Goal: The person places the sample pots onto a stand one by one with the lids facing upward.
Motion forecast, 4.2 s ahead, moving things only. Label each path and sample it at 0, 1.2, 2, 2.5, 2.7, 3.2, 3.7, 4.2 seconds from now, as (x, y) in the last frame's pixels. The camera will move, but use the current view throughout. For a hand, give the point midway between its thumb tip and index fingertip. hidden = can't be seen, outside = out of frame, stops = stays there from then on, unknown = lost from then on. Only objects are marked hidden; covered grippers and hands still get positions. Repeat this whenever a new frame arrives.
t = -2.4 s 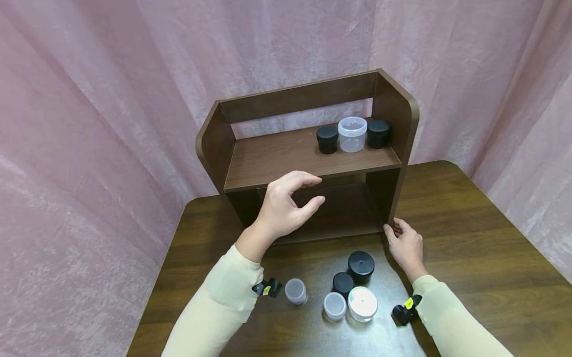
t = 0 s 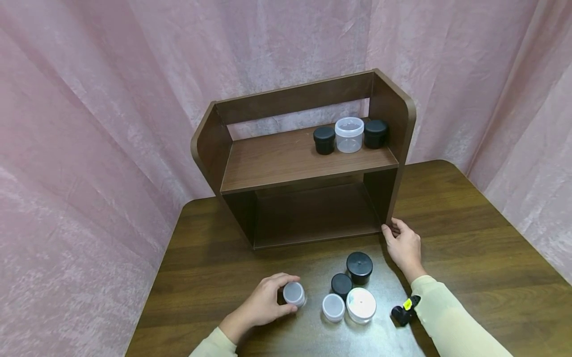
small clear plastic pot: (294, 294) (288, 290) (277, 275) (270, 261) (272, 255) (280, 229) (289, 186) (293, 155)
left hand: (296, 292) (290, 287) (280, 272) (273, 257) (275, 250) (283, 225) (291, 182) (295, 152)

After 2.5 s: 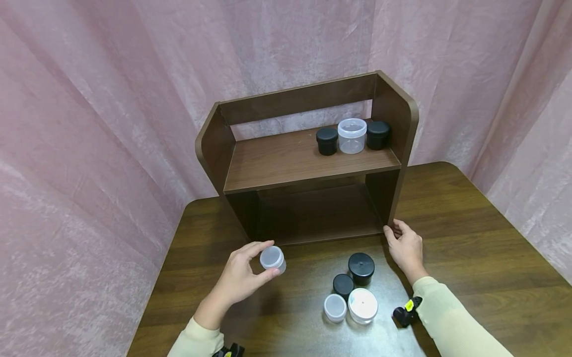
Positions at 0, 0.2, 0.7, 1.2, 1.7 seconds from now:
small clear plastic pot: (273, 260) (275, 254) (283, 228) (291, 185) (296, 156)
left hand: (275, 256) (278, 250) (286, 225) (294, 182) (298, 152)

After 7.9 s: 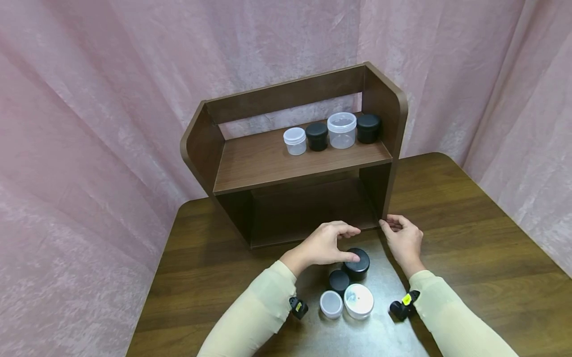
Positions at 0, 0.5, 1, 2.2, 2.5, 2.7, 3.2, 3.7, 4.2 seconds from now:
large black pot: (357, 264) (357, 264) (356, 265) (358, 251) (361, 244) (363, 239) (366, 222) (368, 193) (369, 168)
left hand: (357, 246) (359, 260) (358, 263) (360, 248) (363, 241) (365, 237) (365, 219) (364, 191) (365, 164)

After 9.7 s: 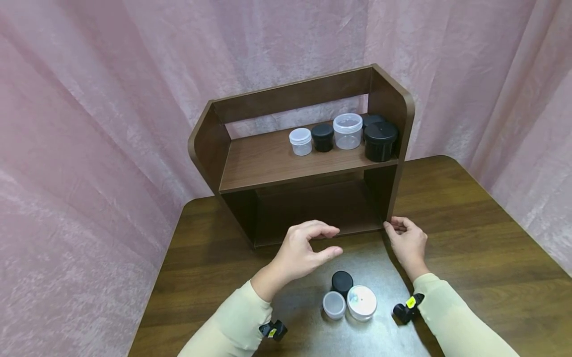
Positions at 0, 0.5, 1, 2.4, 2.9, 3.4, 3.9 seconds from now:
small clear plastic pot: (333, 304) (333, 304) (334, 304) (329, 301) (319, 286) (309, 255) (311, 224)
left hand: (337, 242) (323, 285) (330, 302) (327, 299) (317, 284) (306, 255) (308, 223)

